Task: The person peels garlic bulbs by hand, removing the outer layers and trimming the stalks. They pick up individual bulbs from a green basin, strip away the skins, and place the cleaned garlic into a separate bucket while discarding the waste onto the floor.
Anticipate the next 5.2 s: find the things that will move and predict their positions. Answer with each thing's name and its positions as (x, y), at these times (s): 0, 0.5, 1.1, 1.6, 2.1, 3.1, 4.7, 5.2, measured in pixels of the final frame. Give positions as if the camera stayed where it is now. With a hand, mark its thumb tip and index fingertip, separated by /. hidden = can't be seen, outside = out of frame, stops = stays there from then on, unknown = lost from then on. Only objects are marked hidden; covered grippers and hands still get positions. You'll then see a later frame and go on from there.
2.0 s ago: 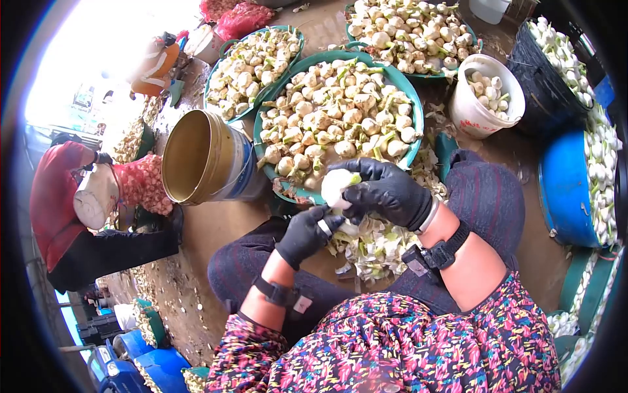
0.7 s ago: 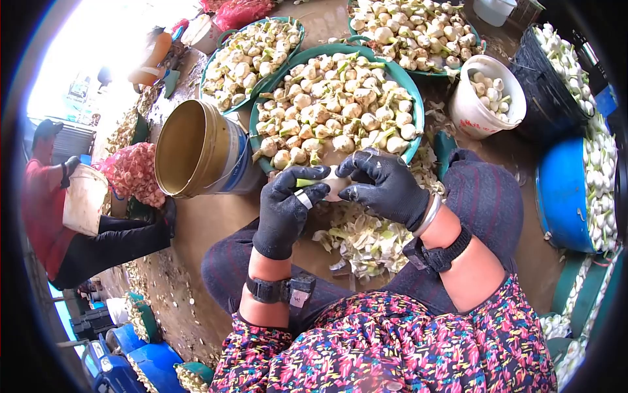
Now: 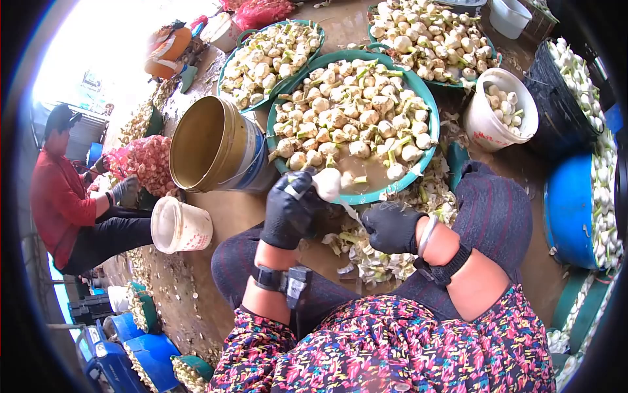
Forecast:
garlic bulb with green stalk: hidden hidden (357, 182) (342, 197) (312, 218) (376, 215) (198, 148) hidden
left hand: (301, 177)/(306, 172) (351, 182)/(354, 165) (345, 178)/(349, 172) (319, 201)/(328, 196) (288, 223)/(297, 211) (342, 217)/(348, 210) (230, 172)/(235, 164) (393, 162)/(390, 149)
right hand: (376, 234)/(372, 228) (364, 238)/(366, 231) (351, 200)/(355, 159) (341, 213)/(337, 177) (318, 227)/(316, 195) (397, 199)/(372, 210) (415, 149)/(404, 144) (436, 111)/(429, 111)

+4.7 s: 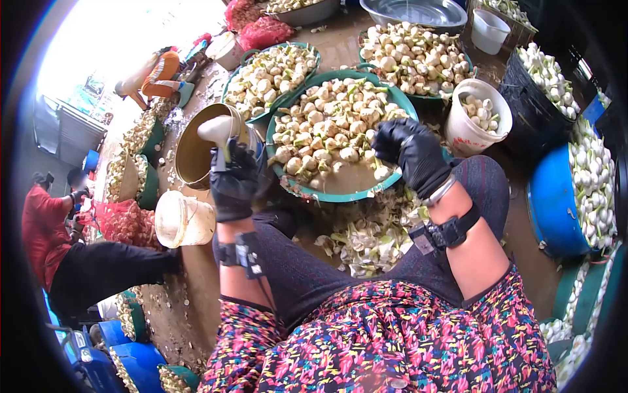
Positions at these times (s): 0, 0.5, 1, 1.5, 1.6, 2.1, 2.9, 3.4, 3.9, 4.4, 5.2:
garlic bulb with green stalk: hidden hidden hidden (365, 144) (361, 147) (350, 145) (361, 148) (361, 153) (353, 144) (331, 149) (345, 143)
left hand: (242, 153)/(247, 145) (380, 164)/(376, 153) (394, 162)/(385, 154) (355, 144)/(357, 140) (347, 151)/(349, 146) (329, 149)/(336, 146) (343, 151)/(347, 144) (345, 162)/(347, 156) (334, 152)/(334, 139) (315, 154)/(319, 144) (337, 154)/(332, 145)
right hand: (390, 128)/(382, 126) (408, 105)/(403, 106) (394, 112)/(391, 112) (361, 158)/(361, 124) (358, 158)/(356, 133) (352, 157)/(348, 129) (375, 128)/(355, 135) (363, 148)/(356, 150) (350, 162)/(357, 125) (353, 189)/(345, 182) (356, 150)/(360, 149)

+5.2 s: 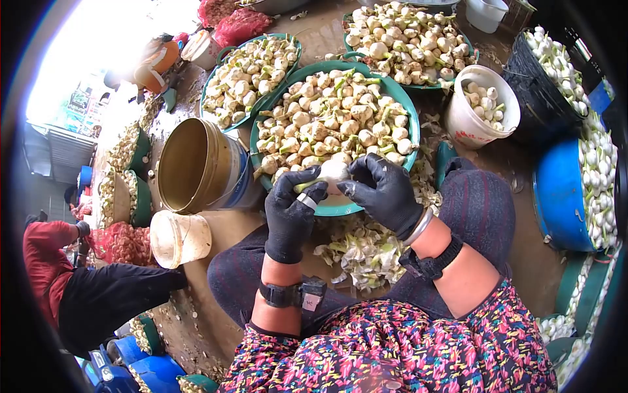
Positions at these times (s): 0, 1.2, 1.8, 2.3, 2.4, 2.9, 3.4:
garlic bulb with green stalk: (333, 174) (199, 146) hidden hidden hidden hidden hidden
garlic bulb with brownish skin: hidden hidden hidden hidden (370, 174) (358, 173) (357, 174)
left hand: (324, 188)/(318, 178) (324, 171)/(324, 161) (379, 180)/(376, 168) (377, 180)/(376, 173) (371, 177)/(370, 171) (335, 173)/(339, 173) (338, 193)/(336, 177)
right hand: (346, 182)/(352, 178) (374, 222)/(383, 217) (372, 210)/(378, 204) (368, 212)/(371, 204) (368, 209)/(372, 201) (351, 193)/(355, 156) (354, 187)/(352, 155)

